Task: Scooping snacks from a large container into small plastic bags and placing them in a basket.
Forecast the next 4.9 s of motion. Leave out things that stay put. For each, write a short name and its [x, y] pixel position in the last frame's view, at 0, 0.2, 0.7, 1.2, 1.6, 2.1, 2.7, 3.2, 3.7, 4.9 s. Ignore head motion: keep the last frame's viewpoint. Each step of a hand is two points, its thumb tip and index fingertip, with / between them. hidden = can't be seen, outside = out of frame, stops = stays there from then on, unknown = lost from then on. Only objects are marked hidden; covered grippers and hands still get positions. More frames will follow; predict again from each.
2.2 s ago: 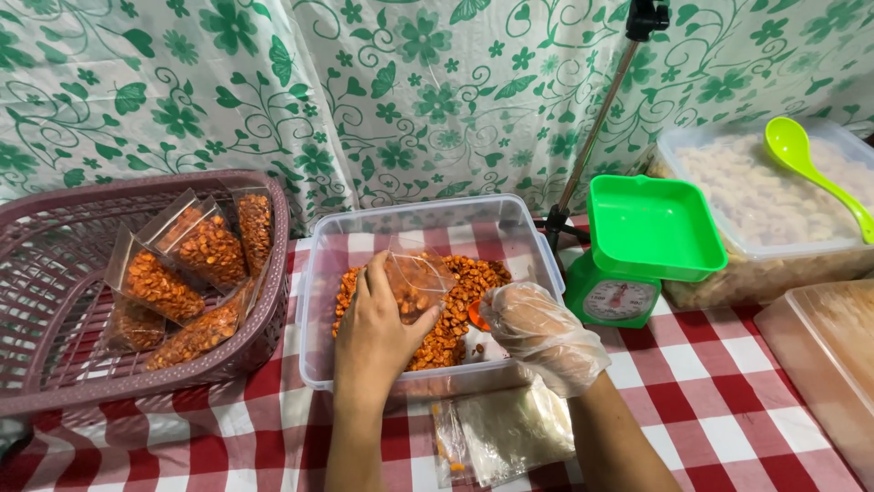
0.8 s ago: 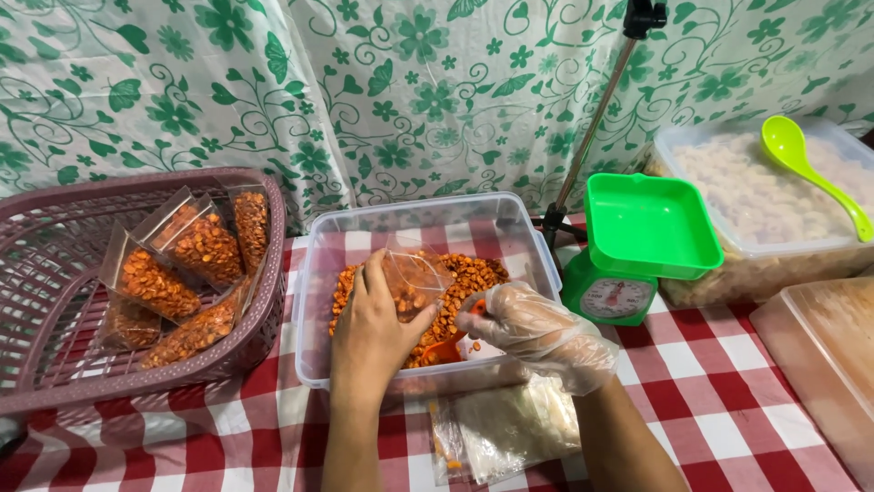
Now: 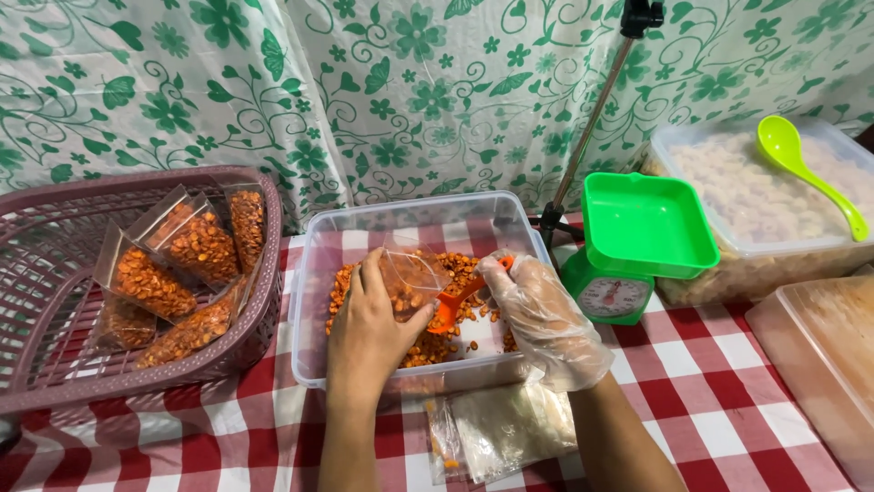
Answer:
orange plastic scoop: [467, 291] [473, 279] [505, 250] [511, 250] [496, 256] [466, 258] [439, 251] [474, 232] [469, 322] [454, 312]
right hand: [484, 258]/[489, 285] [487, 251]/[483, 274] [545, 234]/[524, 235] [560, 232]/[546, 233] [547, 250]/[538, 252] [504, 276]/[495, 260] [474, 298]/[459, 273] [495, 261]/[484, 242] [464, 289]/[466, 292] [465, 282]/[479, 296]

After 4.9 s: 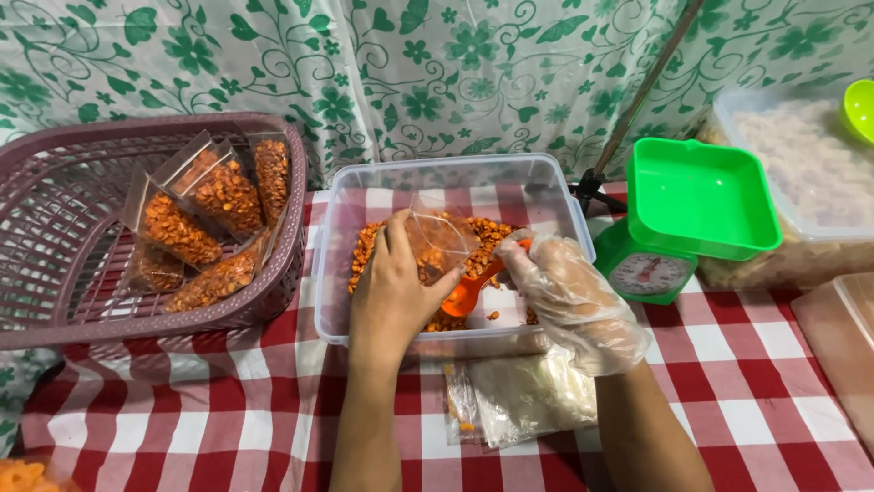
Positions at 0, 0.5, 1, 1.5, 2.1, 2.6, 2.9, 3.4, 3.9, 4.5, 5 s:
orange plastic scoop: [482, 280] [486, 264] [475, 305] [486, 297] [552, 213] [505, 222] [502, 216] [517, 214] [501, 269] [462, 301] [463, 293]
right hand: [496, 249]/[509, 265] [497, 275]/[496, 266] [497, 292]/[493, 292] [518, 232]/[514, 245] [626, 199]/[590, 202] [533, 245]/[540, 227] [532, 247]/[536, 232] [534, 227]/[526, 218] [505, 244]/[502, 237] [487, 247]/[488, 248] [472, 249]/[478, 259]

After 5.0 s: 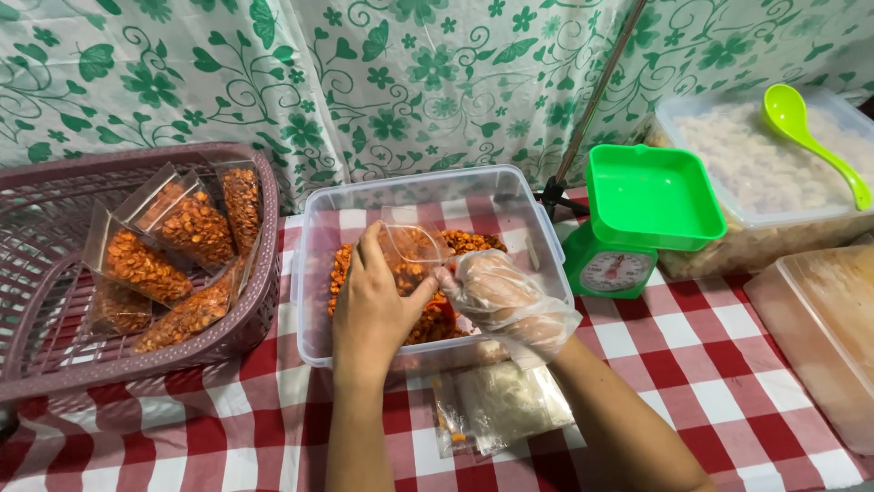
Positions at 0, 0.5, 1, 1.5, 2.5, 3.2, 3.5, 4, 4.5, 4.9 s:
small clear plastic snack bag: [411, 256] [421, 262] [431, 262] [428, 264] [414, 259] stops
orange plastic scoop: [442, 306] [498, 249] [530, 220] [500, 233] [508, 229] [478, 303] [461, 308] [433, 316] [438, 307] [435, 308]
left hand: [433, 284]/[379, 227] [436, 296]/[392, 233] [440, 301]/[405, 232] [442, 298]/[404, 229] [434, 285]/[381, 227] [428, 285]/[377, 229] [428, 287]/[379, 229] [428, 290]/[380, 230] [428, 287]/[378, 229] [432, 284]/[378, 229]
right hand: [447, 262]/[453, 271] [522, 221]/[508, 240] [590, 209]/[558, 207] [552, 236]/[528, 229] [526, 250]/[526, 241] [485, 290]/[489, 300] [458, 268]/[464, 287] [437, 280]/[436, 291] [426, 273]/[436, 279] [431, 271]/[443, 278]

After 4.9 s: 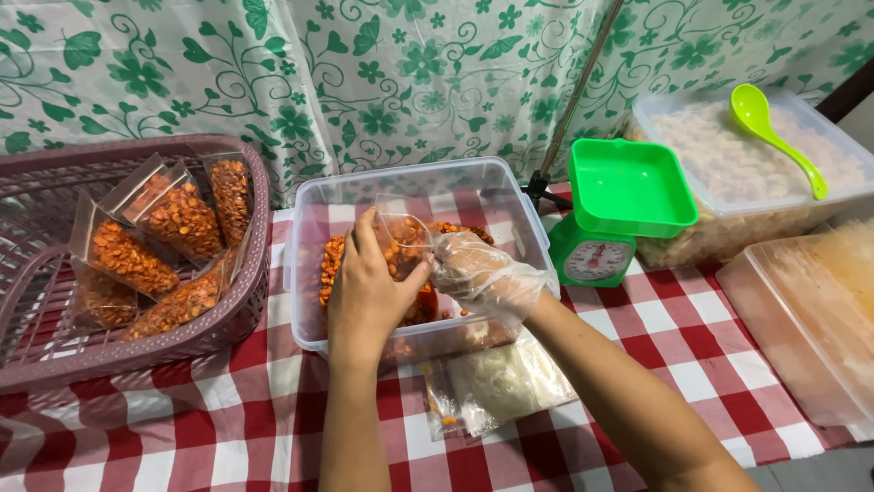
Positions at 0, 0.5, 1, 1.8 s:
orange plastic scoop: [426, 297] [425, 291] [435, 298] [488, 203]
right hand: [422, 260]/[434, 268] [422, 258]/[436, 269] [420, 256]/[430, 270] [520, 174]/[502, 194]

